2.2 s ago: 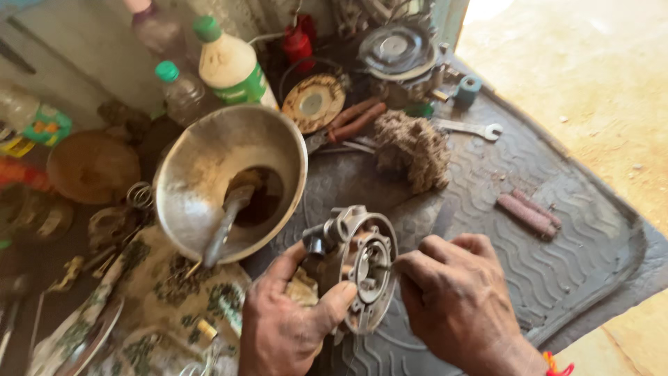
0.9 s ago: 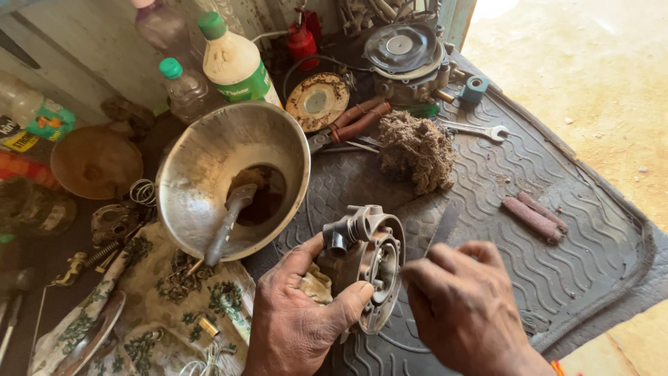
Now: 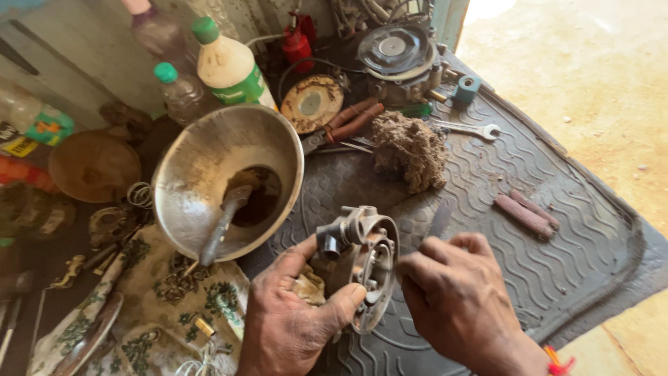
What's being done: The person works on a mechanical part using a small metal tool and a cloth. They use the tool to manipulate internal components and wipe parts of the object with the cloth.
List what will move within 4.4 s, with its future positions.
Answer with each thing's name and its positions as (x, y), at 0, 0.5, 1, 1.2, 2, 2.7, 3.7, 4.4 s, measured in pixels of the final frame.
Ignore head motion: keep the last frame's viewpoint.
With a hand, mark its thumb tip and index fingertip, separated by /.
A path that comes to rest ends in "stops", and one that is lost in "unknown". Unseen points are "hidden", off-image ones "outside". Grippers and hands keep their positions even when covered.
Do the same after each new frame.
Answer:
round metal housing: (360, 266) (364, 268) (368, 269) (373, 270) (370, 275) (374, 275) (422, 307) (389, 270)
small metal scraper blade: (390, 269) (382, 277) (386, 281) (390, 284) (400, 288) (398, 287) (500, 278) (431, 287)
small yellowish cloth: (308, 286) (303, 285) (310, 298) (313, 298) (313, 293) (313, 290) (294, 299) (310, 320)
left hand: (359, 293)/(341, 235) (352, 294)/(338, 234) (358, 310)/(341, 249) (362, 314)/(341, 246) (365, 308)/(350, 243) (366, 305)/(350, 244) (402, 338)/(405, 286) (324, 257)/(334, 250)
right hand: (399, 279)/(398, 276) (395, 281)/(395, 274) (396, 280)/(396, 275) (404, 284)/(408, 278) (403, 293)/(405, 293) (412, 297)/(412, 297) (525, 289)/(528, 279) (443, 301)/(438, 280)

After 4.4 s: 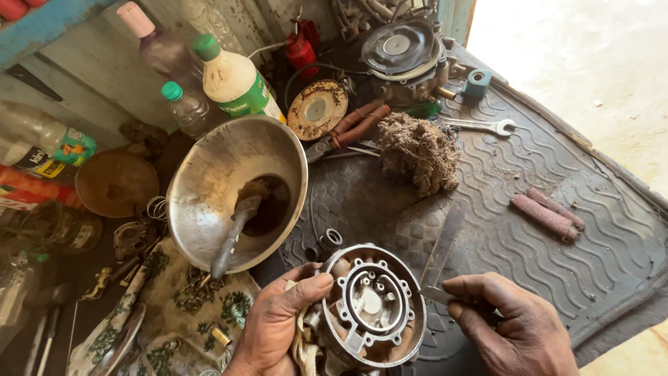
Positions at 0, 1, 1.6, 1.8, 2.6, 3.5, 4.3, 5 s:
round metal housing: (369, 305) (339, 306) (331, 284) (331, 284) (331, 284) (331, 284) (353, 264) (351, 258)
small metal scraper blade: (438, 296) (439, 301) (488, 285) (435, 308) (449, 302) (456, 300) (451, 278) (445, 278)
small yellowish cloth: (309, 339) (286, 325) (297, 336) (281, 351) (291, 354) (325, 321) (335, 313) (335, 309)
left hand: (320, 274)/(332, 264) (306, 296)/(312, 271) (312, 329)/(284, 305) (308, 338)/(298, 305) (284, 309)/(282, 295) (366, 339)/(320, 256) (373, 307)/(343, 259) (375, 305)/(342, 260)
right hand: (451, 310)/(446, 288) (454, 311)/(451, 294) (504, 301)/(505, 283) (450, 328)/(448, 309) (467, 315)/(469, 308) (465, 315)/(461, 288) (459, 279)/(463, 277) (455, 281)/(456, 280)

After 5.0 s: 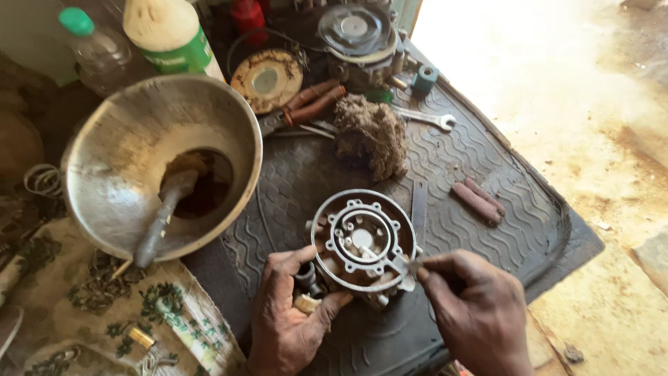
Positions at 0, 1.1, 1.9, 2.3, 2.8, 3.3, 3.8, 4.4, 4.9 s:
round metal housing: (361, 242) (368, 253) (371, 257) (369, 248) (374, 251) (371, 251) (367, 250) (374, 248) (373, 244)
small metal scraper blade: (411, 267) (412, 277) (407, 279) (413, 261) (416, 268) (413, 272) (404, 280) (422, 255) (417, 254)
right hand: (422, 270)/(421, 269) (415, 267)/(425, 266) (414, 272)/(423, 271) (421, 273)/(426, 271) (424, 281)/(428, 277) (422, 282)/(419, 275) (414, 282)/(415, 277) (427, 258)/(426, 254) (425, 247)/(425, 247)

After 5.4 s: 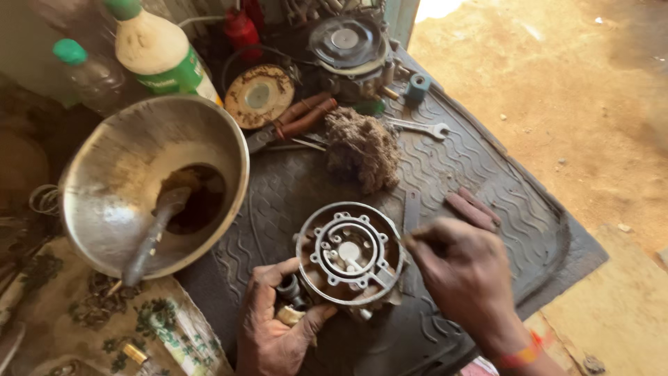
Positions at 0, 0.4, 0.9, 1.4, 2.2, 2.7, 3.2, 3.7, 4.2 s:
round metal housing: (350, 256) (346, 256) (356, 255) (325, 240) (324, 233) stops
small metal scraper blade: (403, 241) (400, 249) (410, 274) (417, 250) (384, 222) (385, 242) (378, 254) (381, 253) (381, 246)
small yellowish cloth: (291, 315) (286, 316) (304, 322) (299, 322) (291, 319) (293, 319) (293, 323) (295, 323) (297, 319)
left hand: (332, 312)/(304, 267) (332, 308)/(299, 264) (350, 309)/(311, 278) (333, 300)/(286, 272) (330, 301)/(292, 270) (331, 298)/(290, 267) (333, 306)/(293, 267) (336, 313)/(295, 276) (339, 315)/(298, 278)
right hand: (410, 246)/(413, 245) (411, 260)/(414, 262) (411, 263)/(411, 259) (426, 255)/(419, 250) (390, 231)/(394, 231) (390, 237)/(392, 238) (383, 242)/(388, 241) (388, 254)/(385, 250) (389, 258)/(393, 259)

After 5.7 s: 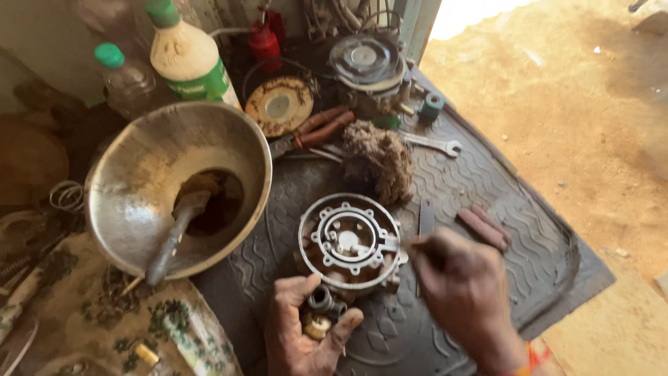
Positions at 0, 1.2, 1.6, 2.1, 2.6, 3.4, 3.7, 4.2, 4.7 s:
small metal scraper blade: (406, 245) (395, 237) (396, 253) (425, 257) (401, 250) (394, 248) (393, 247) (394, 253) (389, 247)
right hand: (410, 246)/(412, 245) (405, 243)/(407, 248) (407, 248)/(408, 250) (422, 260)/(424, 243) (411, 264)/(409, 249) (403, 249)/(401, 252) stops

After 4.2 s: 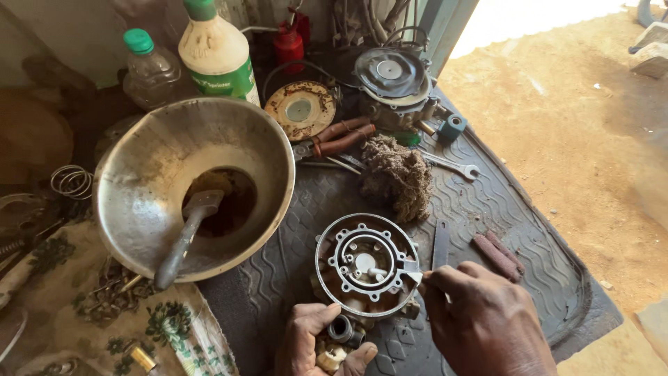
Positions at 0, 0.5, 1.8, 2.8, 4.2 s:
small metal scraper blade: (416, 277) (412, 270) (419, 267) (418, 260) (419, 275)
small yellowish cloth: (330, 359) (327, 355) (327, 351) (327, 346) (330, 356)
right hand: (427, 271)/(431, 282) (424, 272)/(429, 279) (432, 277)/(433, 287) (436, 282)/(439, 285) (424, 274)/(428, 279)

